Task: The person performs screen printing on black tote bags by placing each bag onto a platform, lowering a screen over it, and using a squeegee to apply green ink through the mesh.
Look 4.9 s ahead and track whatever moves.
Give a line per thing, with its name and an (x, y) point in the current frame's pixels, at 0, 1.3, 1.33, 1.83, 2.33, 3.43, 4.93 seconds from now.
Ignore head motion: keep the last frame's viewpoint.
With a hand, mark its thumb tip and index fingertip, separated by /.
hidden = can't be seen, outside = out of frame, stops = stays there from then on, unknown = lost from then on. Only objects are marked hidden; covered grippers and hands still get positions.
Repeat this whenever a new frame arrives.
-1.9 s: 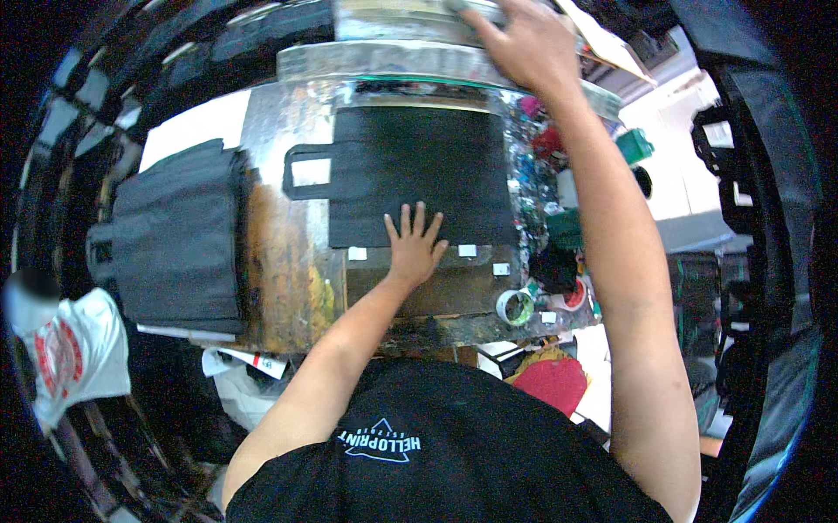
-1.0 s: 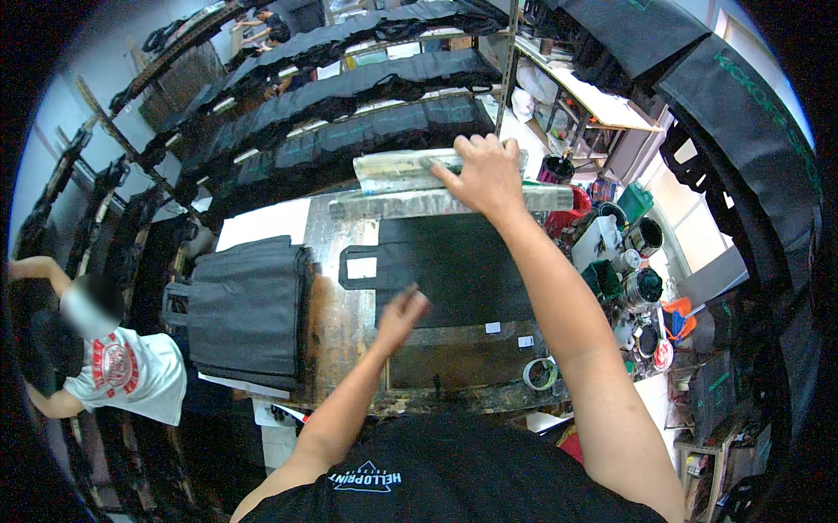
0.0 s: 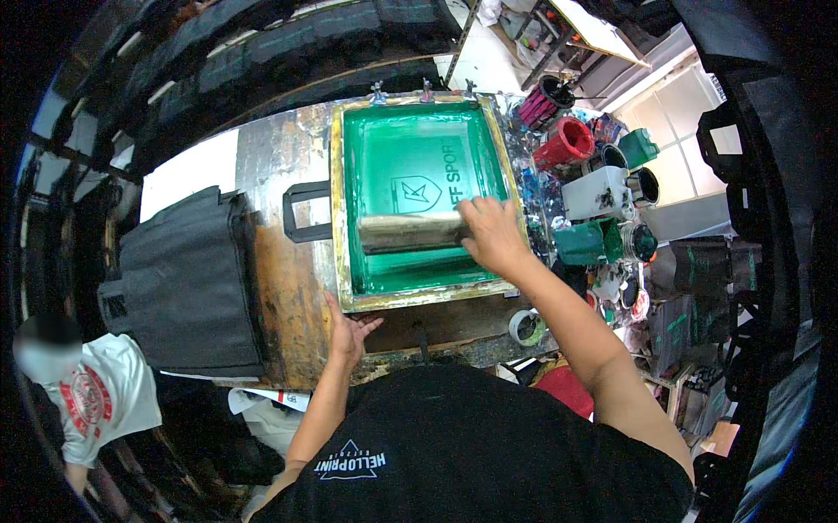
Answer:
wooden squeegee: (429, 231) (425, 178) (424, 173) (399, 126) (407, 108) (418, 192) (431, 264)
left hand: (323, 291)/(348, 284) (318, 301)/(348, 296) (319, 302)/(348, 296) (320, 297)/(356, 295) (365, 282)/(386, 305) (416, 201)/(387, 189) (363, 301)/(324, 272)
right hand: (468, 239)/(461, 209) (460, 177)/(443, 152) (458, 172)/(442, 146) (433, 125)/(417, 98) (444, 108)/(434, 87) (445, 192)/(439, 180) (447, 280)/(449, 254)

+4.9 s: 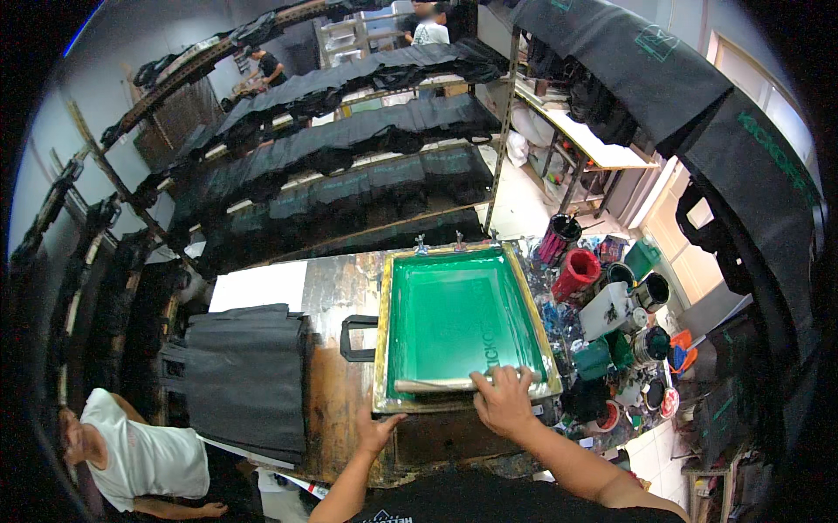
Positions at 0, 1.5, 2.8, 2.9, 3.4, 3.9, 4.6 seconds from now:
wooden printing screen with green ink: (458, 323) (462, 266) (454, 274) (454, 271) (458, 255) (452, 253) (445, 261)
wooden squeegee: (461, 384) (450, 231) (440, 234) (438, 231) (444, 213) (439, 207) (431, 215)
black tote bag: (359, 337) (312, 368) hidden hidden hidden hidden hidden
black tote bag: (246, 377) (246, 377) (246, 377) (246, 377) (246, 377) (247, 379) (234, 388)
left hand: (403, 416)/(373, 389) (206, 378)/(211, 380) outside outside (491, 511)/(454, 477) (310, 390)/(290, 389) (254, 370)/(251, 375)
right hand: (474, 397)/(475, 376) (455, 232)/(480, 215) (449, 240)/(476, 220) (452, 235)/(478, 216) (460, 219)/(482, 193) (459, 209)/(483, 186) (452, 219)/(472, 193)

